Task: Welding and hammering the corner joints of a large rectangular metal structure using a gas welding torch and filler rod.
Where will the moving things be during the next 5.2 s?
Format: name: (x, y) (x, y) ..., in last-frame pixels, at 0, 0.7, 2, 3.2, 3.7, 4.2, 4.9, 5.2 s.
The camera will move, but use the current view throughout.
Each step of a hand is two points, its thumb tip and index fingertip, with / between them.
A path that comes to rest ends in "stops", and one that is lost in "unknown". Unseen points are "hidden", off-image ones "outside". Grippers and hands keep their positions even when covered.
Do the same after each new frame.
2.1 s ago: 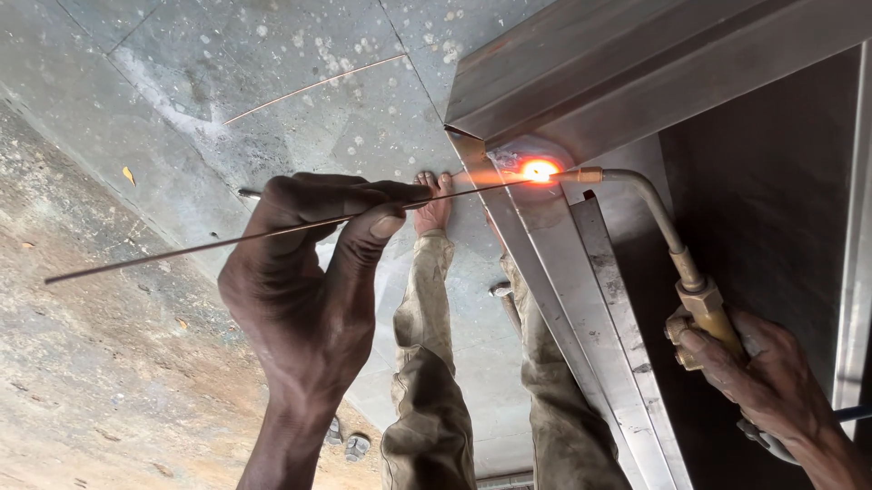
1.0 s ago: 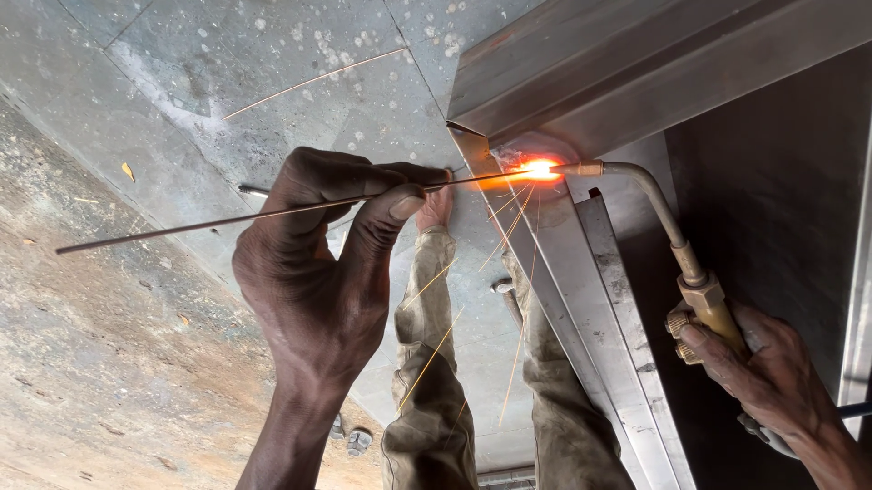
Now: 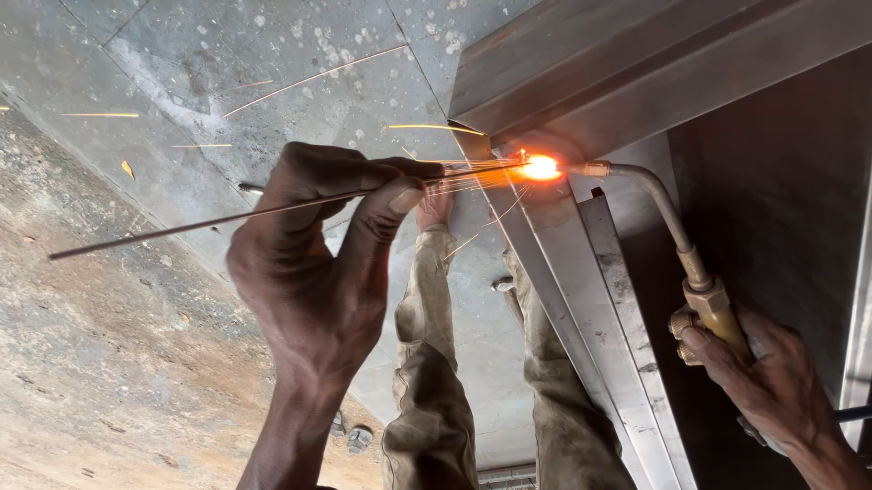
thin copper filler rod: (289, 208) (152, 289) (143, 298) (123, 304) (118, 307) (124, 306) (126, 308) (127, 313)
brass gas welding torch: (704, 293) (717, 325) (719, 323) (718, 316) stops
left hand: (411, 182)/(394, 174) (137, 298)/(181, 257) (128, 301)/(179, 263) (108, 314)/(156, 256) (101, 314)/(154, 257) (105, 318)/(157, 260) stops
right hand: (691, 340)/(687, 313) (717, 378)/(739, 334) (718, 372)/(735, 325) (712, 364)/(725, 312) (715, 371)/(730, 322) (716, 362)/(733, 315) (719, 371)/(734, 320) (718, 366)/(738, 321)

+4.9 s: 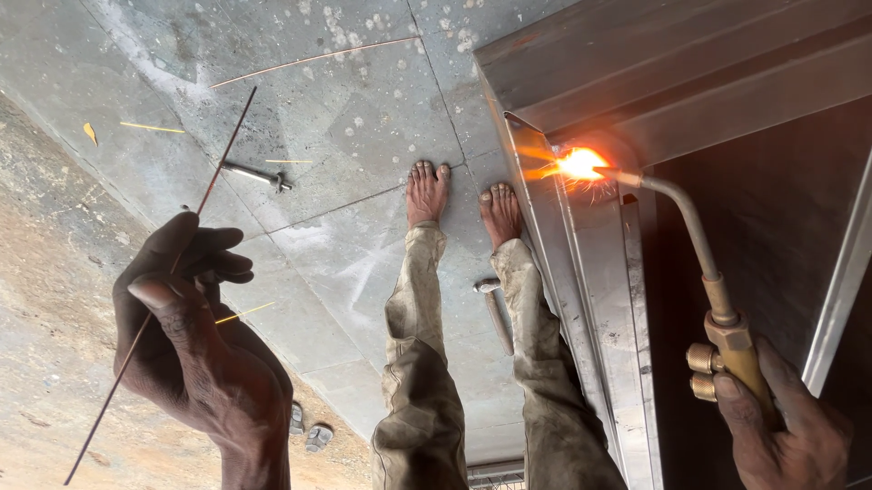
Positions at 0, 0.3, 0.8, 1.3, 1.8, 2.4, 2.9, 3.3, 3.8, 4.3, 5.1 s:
thin copper filler rod: (162, 284) (162, 290) (158, 290) (155, 287) (150, 287) (153, 290) (158, 290) (155, 291) (148, 290) (141, 289) (140, 287)
brass gas welding torch: (726, 329) (722, 324) (720, 319) (718, 321) (732, 317) (728, 316) (720, 310) (720, 312) (719, 314) (721, 314) (726, 317)
left hand: (149, 297)/(192, 234) (149, 300)/(193, 232) (145, 300)/(188, 233) (140, 296)/(187, 232) (134, 297)/(182, 233) (138, 300)/(185, 236) (142, 298)/(188, 236) (139, 301)/(190, 239) (132, 297)/(183, 235) (126, 296)/(177, 234) (120, 299)/(174, 236)
right hand: (726, 378)/(738, 331) (723, 374)/(739, 332) (716, 367)/(728, 319) (717, 372)/(735, 323) (725, 367)/(733, 322) (720, 367)/(731, 320) (717, 365)/(726, 319) (715, 363)/(725, 316) (714, 365)/(729, 320) (714, 364)/(730, 319) (717, 369)/(733, 326)

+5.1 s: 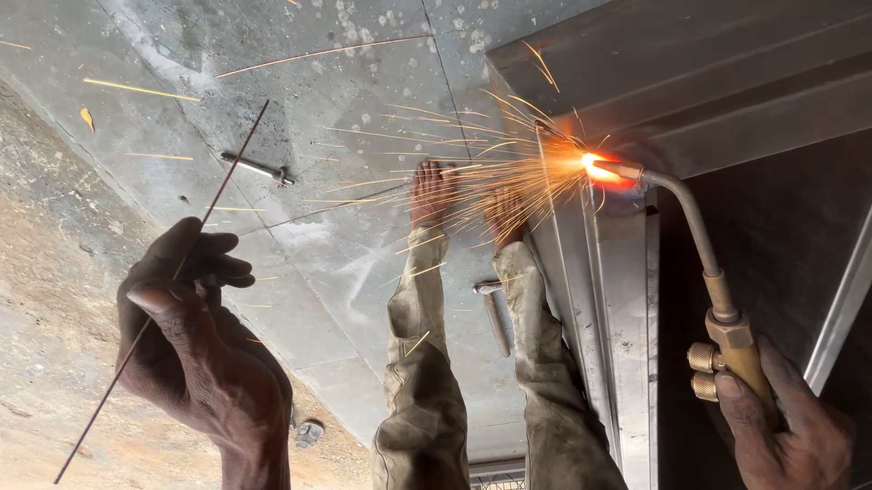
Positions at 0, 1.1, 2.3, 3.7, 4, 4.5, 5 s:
thin copper filler rod: (165, 291) (85, 203) (350, 203) stops
brass gas welding torch: (729, 328) (729, 238) (813, 166) (757, 213) (748, 223) (797, 223) (818, 228)
ball-peen hammer with wooden handle: (493, 313) (493, 313) hidden (816, 269) outside (816, 331) (750, 257)
left hand: (146, 303)/(195, 236) (37, 310)/(110, 252) (317, 181)/(327, 154) (689, 380)/(660, 372) (753, 386)/(723, 345) (790, 338)/(767, 305) (792, 356)/(780, 323)
right hand: (728, 383)/(744, 339) (703, 269)/(721, 255) (536, 304)/(545, 293) (816, 345)/(856, 305) outside (831, 375)/outside (801, 333)/(818, 288)

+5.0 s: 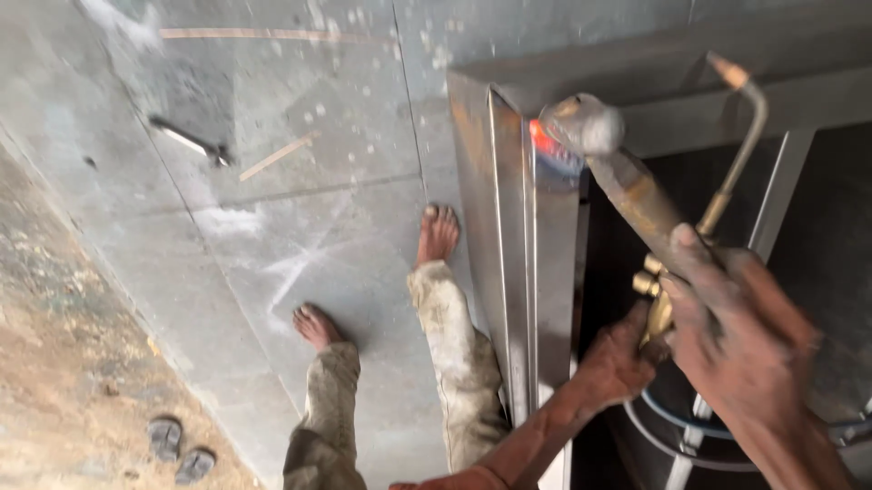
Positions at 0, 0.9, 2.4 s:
ball-peen hammer with wooden handle: (638, 199) (614, 181) (650, 226)
right hand: (676, 288)/(690, 239) (686, 299)/(679, 237) (686, 305)/(695, 268)

